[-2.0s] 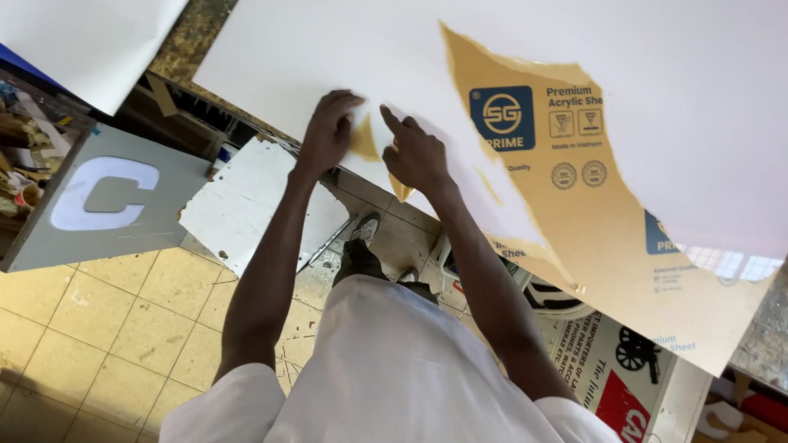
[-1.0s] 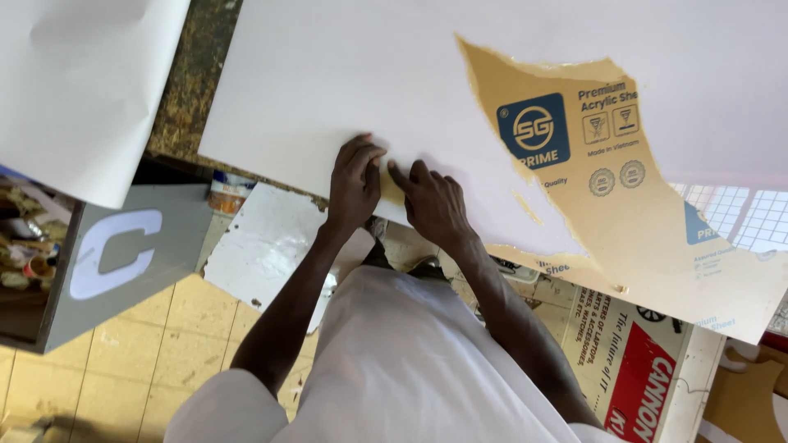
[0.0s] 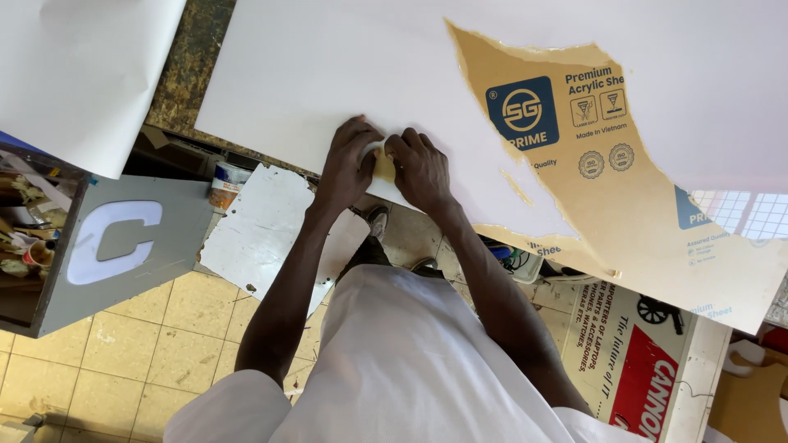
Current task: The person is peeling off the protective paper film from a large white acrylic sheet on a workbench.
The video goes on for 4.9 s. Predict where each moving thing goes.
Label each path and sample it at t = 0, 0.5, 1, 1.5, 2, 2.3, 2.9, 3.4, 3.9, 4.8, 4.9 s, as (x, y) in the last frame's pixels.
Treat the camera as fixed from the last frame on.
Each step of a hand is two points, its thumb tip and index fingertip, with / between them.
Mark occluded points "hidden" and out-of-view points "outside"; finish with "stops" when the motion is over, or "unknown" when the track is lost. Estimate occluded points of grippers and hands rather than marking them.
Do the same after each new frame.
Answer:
crumpled wad of brown paper: hidden (429, 195) (467, 197) (465, 222) (471, 224) (470, 227) (459, 211) (451, 204) (453, 183) (457, 141) (460, 134)
left hand: (376, 147)/(383, 140) (388, 176)/(388, 170) (399, 166)/(393, 166) (403, 168)/(385, 155) (396, 166)/(389, 155) (405, 174)/(390, 157) (378, 162)/(380, 157) (392, 174)/(390, 178) (379, 182)/(378, 171) (356, 153)/(360, 154) (374, 148)/(381, 140)
right hand: (393, 156)/(390, 156) (415, 171)/(410, 171) (462, 161)/(456, 159) (457, 188)/(450, 188) (464, 189)/(456, 187) (462, 193)/(454, 192) (445, 179)/(439, 178) (436, 174)/(430, 172) (413, 171)/(402, 155) (446, 108)/(449, 107) (457, 101)/(461, 101)

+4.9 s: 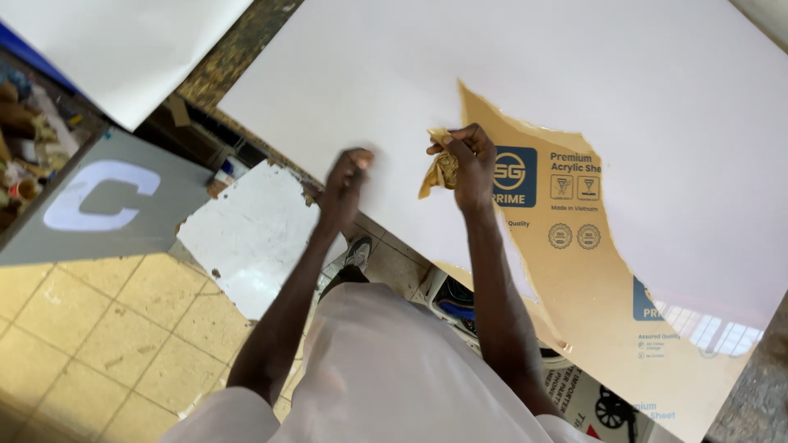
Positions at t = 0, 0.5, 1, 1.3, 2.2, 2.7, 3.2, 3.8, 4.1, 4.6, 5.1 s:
crumpled wad of brown paper: (442, 167) (477, 182) (533, 260) (505, 228) hidden hidden hidden hidden hidden hidden hidden
left hand: (364, 159)/(373, 155) (460, 167)/(485, 162) (483, 193)/(492, 193) (469, 190)/(476, 188) (447, 64)/(458, 60) (438, 70)/(454, 64) stops
right hand: (446, 138)/(449, 139) (468, 175)/(489, 153) (574, 239)/(544, 254) (498, 229)/(502, 210) (468, 95)/(453, 76) (471, 103)/(455, 83) (471, 107)/(457, 87) (466, 91)/(463, 89) (473, 107)/(462, 93) (475, 109)/(462, 99) (468, 95)/(462, 95)

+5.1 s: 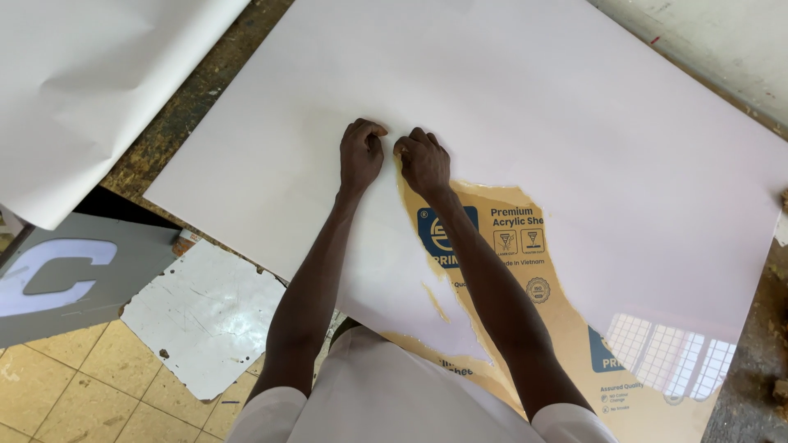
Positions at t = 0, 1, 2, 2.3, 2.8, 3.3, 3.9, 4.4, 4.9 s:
crumpled wad of brown paper: hidden (414, 167) (546, 230) (621, 262) (466, 233) (639, 330) (521, 257) (461, 218) hidden
brown printed protective paper film: (538, 311) (538, 311) (521, 317) (521, 317) (520, 309) (513, 314) (525, 313) stops
left hand: (373, 136)/(386, 135) (405, 162)/(400, 165) (412, 168)/(412, 165) (433, 187)/(435, 182) (435, 201)/(445, 202) (436, 198)/(443, 196) (497, 253)/(514, 239) (387, 173)/(392, 170) (382, 175)/(388, 171)
right hand: (404, 154)/(398, 155) (408, 173)/(403, 160) (564, 209)/(560, 210) (664, 247)/(654, 227) (458, 233)/(464, 226) (680, 316)/(671, 315) (538, 240)/(558, 229) (460, 202)/(460, 184) (428, 223)/(413, 216)

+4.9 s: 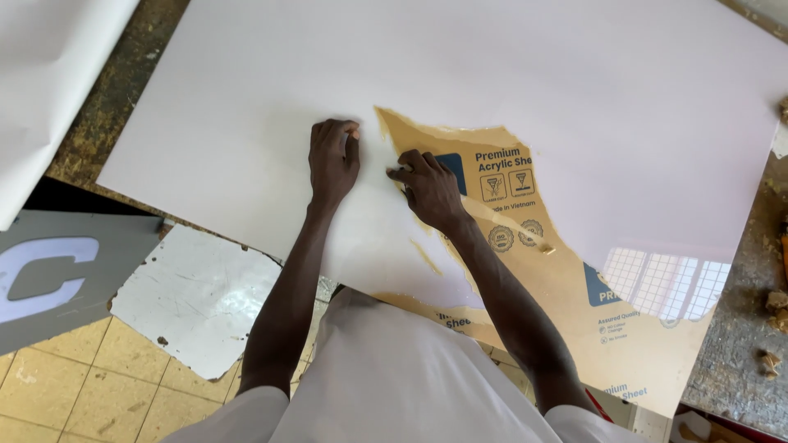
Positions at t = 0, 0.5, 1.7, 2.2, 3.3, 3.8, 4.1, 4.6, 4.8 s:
left hand: (352, 133)/(358, 128) (353, 133)/(358, 127) (353, 136)/(359, 130) (352, 134)/(360, 129) (376, 157)/(379, 156) (375, 157)/(379, 155) (386, 170)/(389, 167) (404, 208)/(402, 199) (404, 206)/(404, 205)
right hand: (408, 180)/(391, 175) (408, 182)/(390, 168) (412, 190)/(397, 179) (428, 207)/(400, 191) (426, 200)/(402, 189) (434, 202)/(407, 195) (430, 202)/(412, 194) (414, 184)/(408, 190) (423, 193)/(409, 192)

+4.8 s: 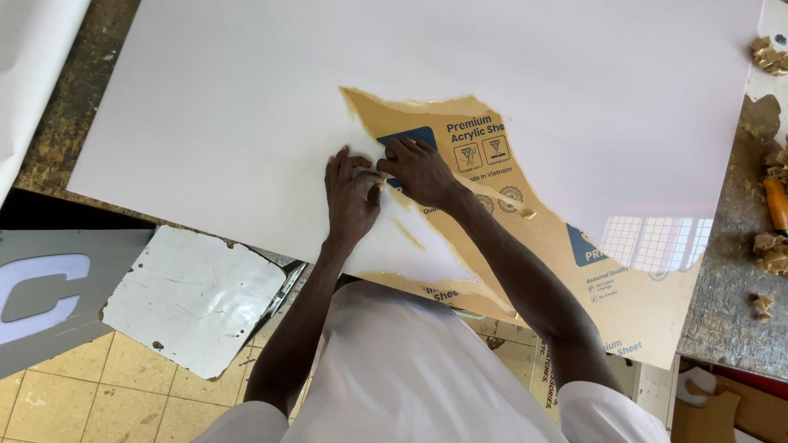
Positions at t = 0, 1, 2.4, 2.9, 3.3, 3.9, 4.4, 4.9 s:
crumpled wad of brown paper: hidden (421, 192) (578, 280) (684, 337) (725, 389) (552, 317) (573, 307) (715, 322)
left hand: (380, 185)/(380, 184) (377, 181)/(378, 181) (469, 216)/(467, 219) (496, 232)/(498, 233) (612, 347)/(609, 347) (556, 294)/(551, 279) (584, 295)/(599, 297) (735, 343)/(758, 329)
right hand: (398, 171)/(384, 170) (417, 188)/(412, 193) (581, 253)/(578, 255) (736, 322)/(728, 322) (782, 388)/(778, 387) (581, 315)/(587, 297) (600, 290)/(604, 274) (750, 301)/(715, 299)

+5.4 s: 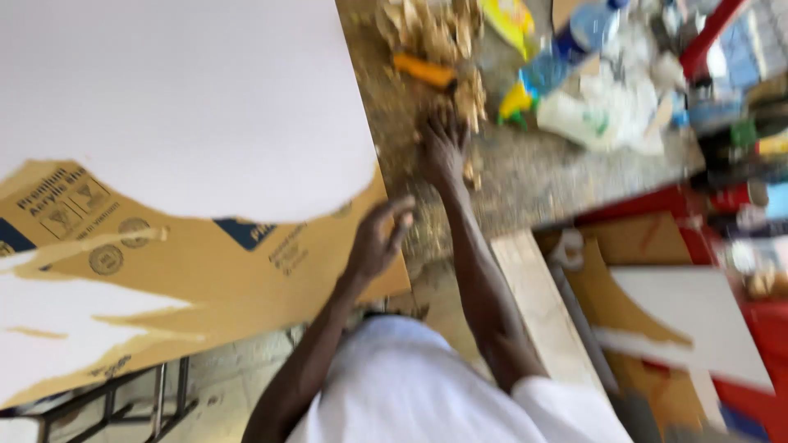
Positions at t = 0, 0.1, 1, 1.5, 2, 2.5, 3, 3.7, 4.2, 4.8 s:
left hand: (410, 218)/(413, 200) (398, 227)/(407, 216) (355, 187)/(355, 176) (357, 189)/(357, 178) (356, 191)/(356, 180) (357, 193)/(357, 182) (358, 193)/(358, 182) (378, 199)/(381, 200) (346, 195)/(365, 192) (361, 199)/(369, 198)
right hand: (414, 138)/(416, 118) (424, 135)/(414, 126) (383, 168)/(378, 171) (382, 171)/(372, 166) (390, 189)/(376, 178) (388, 195)/(377, 185) (379, 184)/(381, 185) (375, 209)/(380, 193) (379, 225)/(370, 222) (382, 276)/(366, 271)

